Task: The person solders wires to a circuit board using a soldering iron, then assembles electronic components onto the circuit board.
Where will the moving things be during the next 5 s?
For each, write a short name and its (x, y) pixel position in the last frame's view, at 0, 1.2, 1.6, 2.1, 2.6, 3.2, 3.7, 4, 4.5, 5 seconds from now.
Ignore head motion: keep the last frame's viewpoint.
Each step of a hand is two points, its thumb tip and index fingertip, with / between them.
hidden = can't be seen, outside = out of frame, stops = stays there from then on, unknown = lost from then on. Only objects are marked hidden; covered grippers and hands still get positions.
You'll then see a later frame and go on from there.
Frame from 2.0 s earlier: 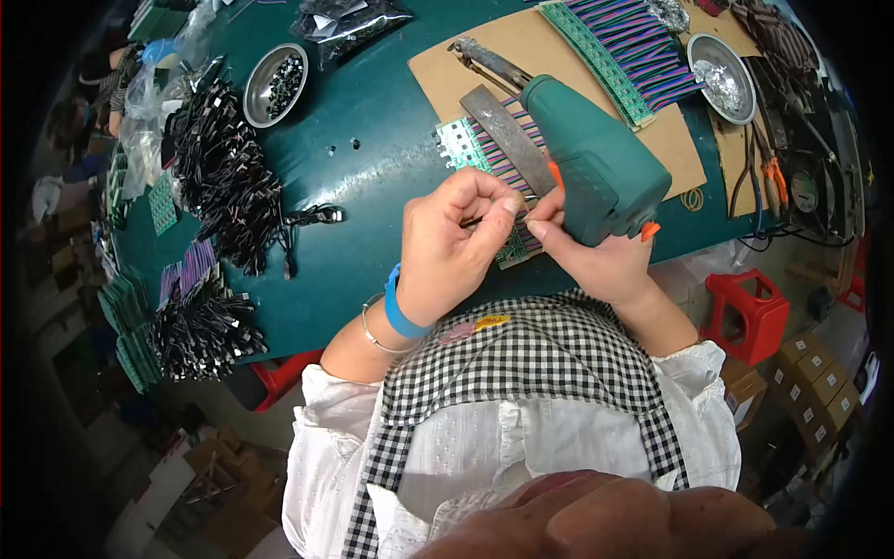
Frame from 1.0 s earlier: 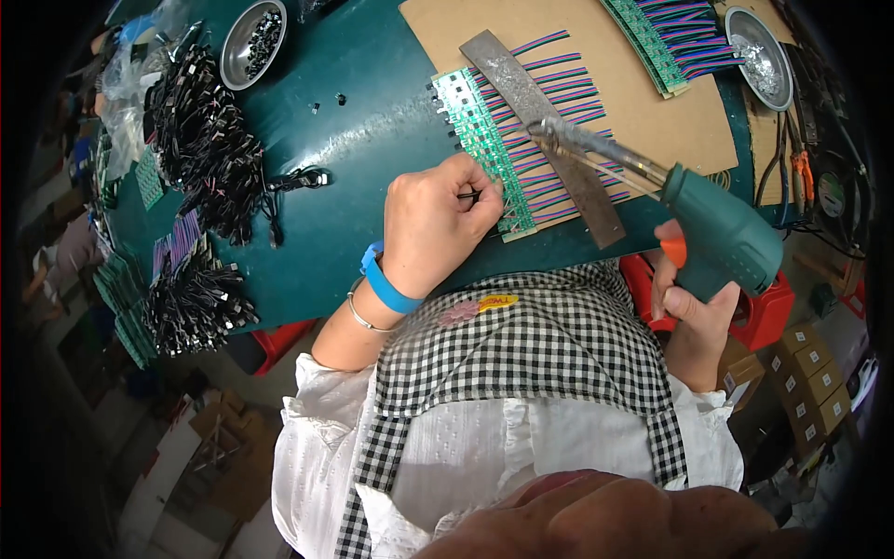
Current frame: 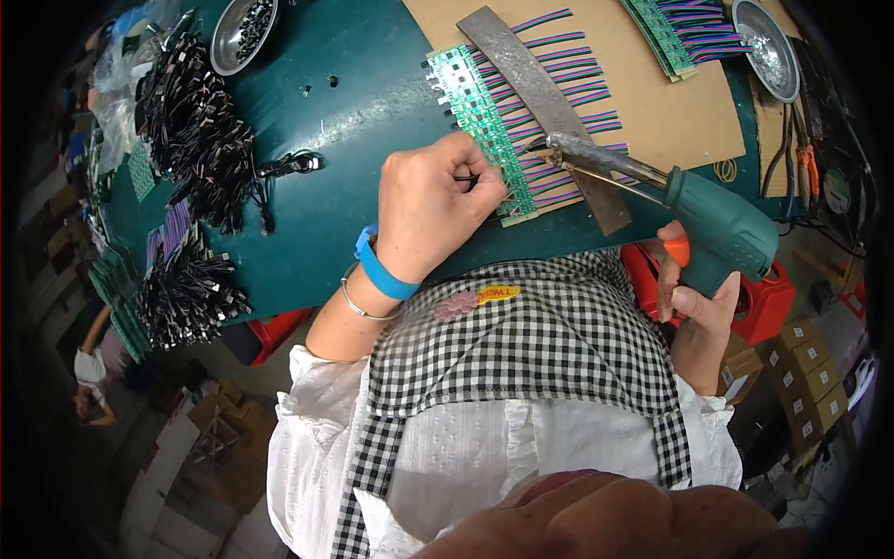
green soldering gun: (701, 210) (693, 224) (678, 226) (701, 217) (724, 200) (718, 181) (716, 175) (666, 91) (654, 90) (651, 93)
black USB cable: (467, 179) (465, 187) (462, 186) (465, 183) (492, 181) (430, 207) (430, 207) hidden hidden hidden
black USB cable: (264, 203) (264, 203) (264, 203) (264, 203) (264, 203) (270, 198) (300, 246) (433, 226) (487, 220) (477, 202)
left hand: (490, 170)/(476, 178) (498, 180)/(481, 182) (497, 176)/(483, 181) (497, 173)/(484, 179) (491, 183)/(476, 176) (284, 193)/(268, 183) (276, 165)/(292, 160) (481, 202)/(489, 228) (547, 216)/(545, 213) (536, 197)/(529, 193)
right hand: (680, 289)/(677, 220) (673, 307)/(670, 239) (662, 304)/(660, 242) (677, 299)/(675, 228) (698, 288)/(687, 208) (694, 276)/(684, 193) (686, 273)/(678, 182) (598, 205)/(613, 109) (582, 192)/(597, 143) (558, 201)/(595, 112)

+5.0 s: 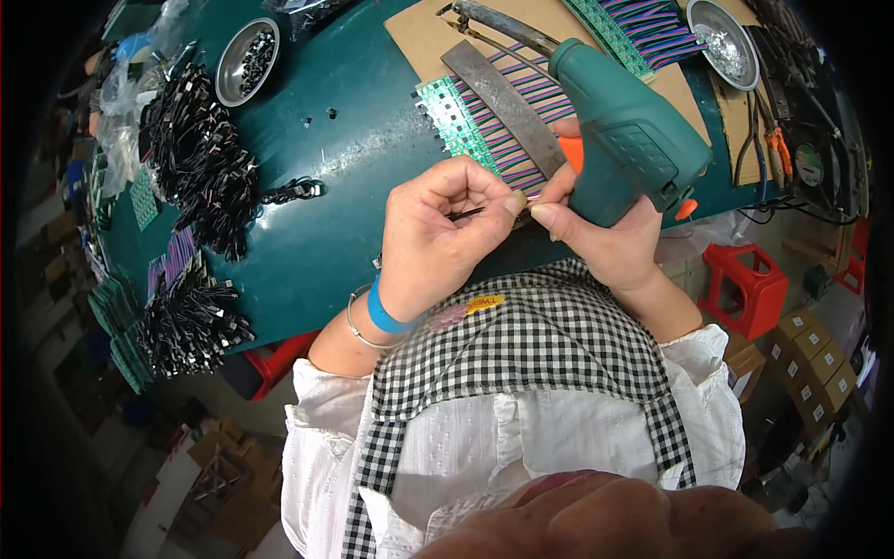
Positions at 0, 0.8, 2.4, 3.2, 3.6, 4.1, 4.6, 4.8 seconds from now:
green soldering gun: (609, 101) (590, 105) (665, 202) (678, 202) (664, 218) (652, 218) (684, 201) (662, 214)
black USB cable: (465, 214) (447, 214) (445, 174) (447, 173) (449, 183) stops
left hand: (517, 204)/(510, 202) (501, 191)/(487, 199) (469, 172)/(459, 174) (470, 170)/(459, 174) (474, 179)/(462, 181) stops
right hand: (536, 207)/(562, 125) (540, 211)/(548, 138) (649, 283)/(643, 221) (662, 280)/(653, 217) (652, 293)/(646, 231) (642, 294)/(637, 236) (667, 280)/(654, 220) (648, 289)/(642, 232)

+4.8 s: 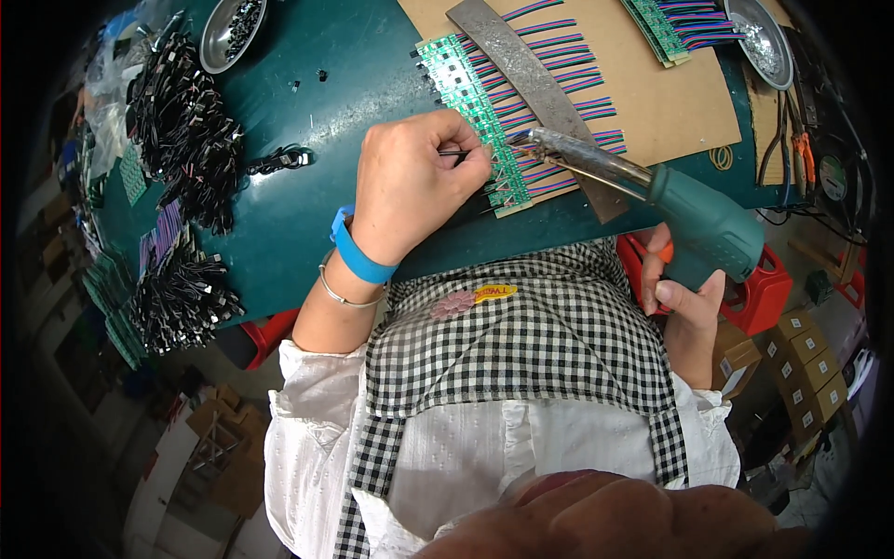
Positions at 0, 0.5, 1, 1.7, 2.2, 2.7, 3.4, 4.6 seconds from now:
green soldering gun: (684, 207) (689, 194) (796, 182) (818, 132) hidden (746, 107) (675, 95) (604, 105)
black USB cable: (454, 154) (452, 150) (443, 150) (415, 184) hidden hidden hidden hidden
black USB cable: (282, 158) (282, 158) (282, 158) (282, 158) (293, 155) (318, 155) (292, 172) (478, 211)
left hand: (479, 153)/(465, 154) (479, 146)/(464, 149) (473, 148)/(457, 150) (395, 198)/(392, 178) (283, 160)/(273, 148) (312, 160)/(317, 122) (297, 159)/(290, 101) (457, 281)/(509, 199)
right hand: (663, 287)/(661, 222) (666, 278)/(656, 215) (761, 257)/(755, 181) (778, 148)/(797, 128) (837, 231)/(864, 201) (653, 208)/(701, 118) (572, 217)/(607, 109) (525, 188)/(532, 109)

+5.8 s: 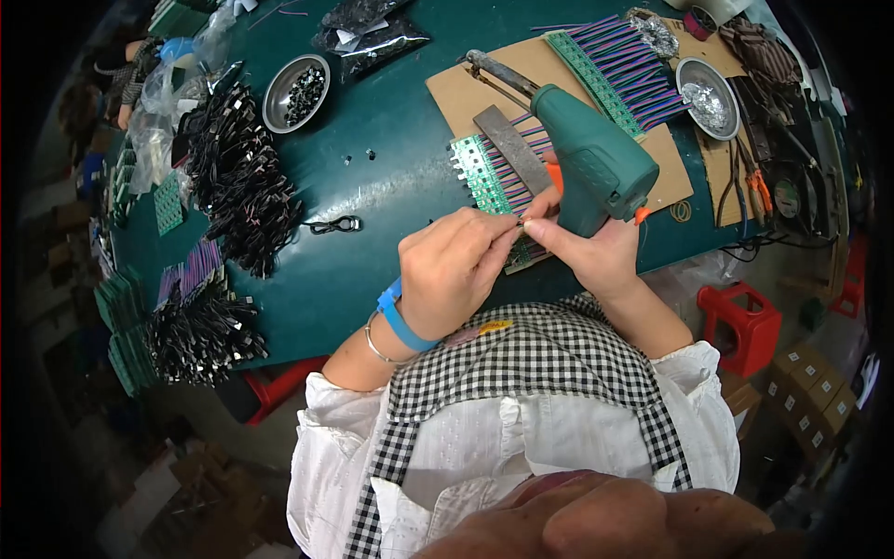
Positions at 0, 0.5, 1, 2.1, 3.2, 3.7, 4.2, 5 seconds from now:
green soldering gun: (580, 134) (596, 135) (589, 137) (656, 206) (655, 227) (648, 244) (640, 248) (676, 221)
black USB cable: (514, 224) (445, 213) (413, 222) (463, 207) (467, 203) (466, 216) (469, 218) (452, 243)
left hand: (511, 235)/(509, 223) (505, 232)/(500, 226) (513, 236)/(510, 230) (482, 206)/(481, 202) (481, 205)/(480, 202) (485, 215)/(481, 213) (487, 215)/(481, 211) (454, 231)/(447, 227)
right hand: (532, 221)/(542, 178) (539, 224)/(555, 154) (533, 224)/(552, 159) (634, 274)/(634, 220) (644, 294)/(635, 242) (638, 307)/(632, 260) (630, 307)/(628, 262) (660, 294)/(644, 235)

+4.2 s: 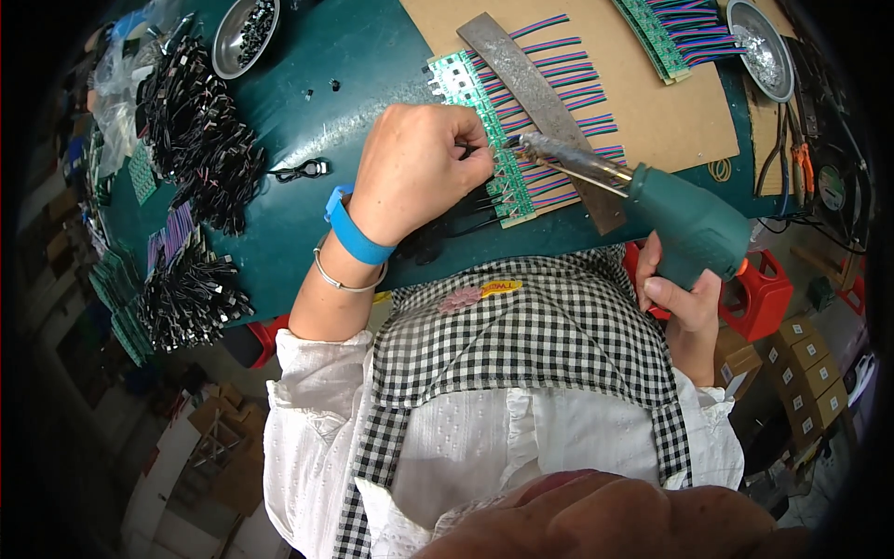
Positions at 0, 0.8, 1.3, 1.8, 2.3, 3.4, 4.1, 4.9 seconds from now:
green soldering gun: (670, 210) (720, 188) (720, 168) (717, 158) (698, 144) (695, 122) (672, 187) (687, 182)
black USB cable: (462, 150) (442, 181) (431, 184) (431, 184) hidden hidden hidden hidden
black USB cable: (300, 170) (300, 170) (292, 168) (345, 197) (360, 154) (437, 145) (442, 131) (442, 128)
left hand: (480, 152)/(473, 147) (437, 175)/(429, 169) (330, 182)/(322, 172) (323, 166)/(309, 175) (381, 144)/(376, 131) (466, 144)/(458, 144) (470, 135)/(457, 136) (469, 133)/(459, 132)
right hand: (651, 279)/(654, 224) (690, 275)/(677, 195) (690, 258)/(675, 174) (688, 255)/(676, 170) (664, 246)/(655, 156) (644, 218)/(653, 137) (651, 271)/(655, 202) (661, 267)/(662, 190)

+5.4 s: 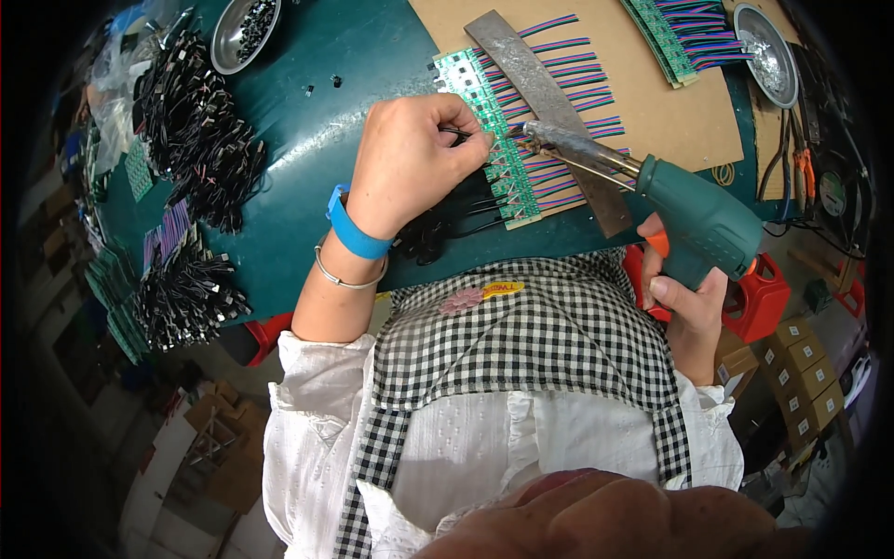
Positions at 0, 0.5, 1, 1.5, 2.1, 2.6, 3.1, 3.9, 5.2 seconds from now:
green soldering gun: (680, 200) (695, 191) (723, 181) (713, 156) (722, 153) (711, 150) (630, 68) (611, 67) (667, 180)
black USB cable: (451, 131) (455, 131) (437, 145) hidden hidden hidden hidden hidden hidden
black USB cable: hidden hidden hidden (238, 172) (347, 207) (363, 151) (464, 190) (468, 186) (450, 127)
left hand: (480, 138)/(466, 137) (481, 139)/(470, 135) (465, 146)/(454, 137) (267, 181)/(260, 166) (324, 195)/(334, 179) (385, 132)/(389, 128) (519, 180)/(512, 179) (516, 169)/(508, 168) (476, 118)/(462, 126)
right hand: (658, 282)/(663, 214) (667, 274)/(668, 206) (690, 271)/(680, 191) (685, 245)/(675, 169) (686, 244)/(678, 166) (676, 249)/(667, 162) (577, 181)/(583, 101) (556, 180)/(562, 131) (640, 263)/(642, 212)

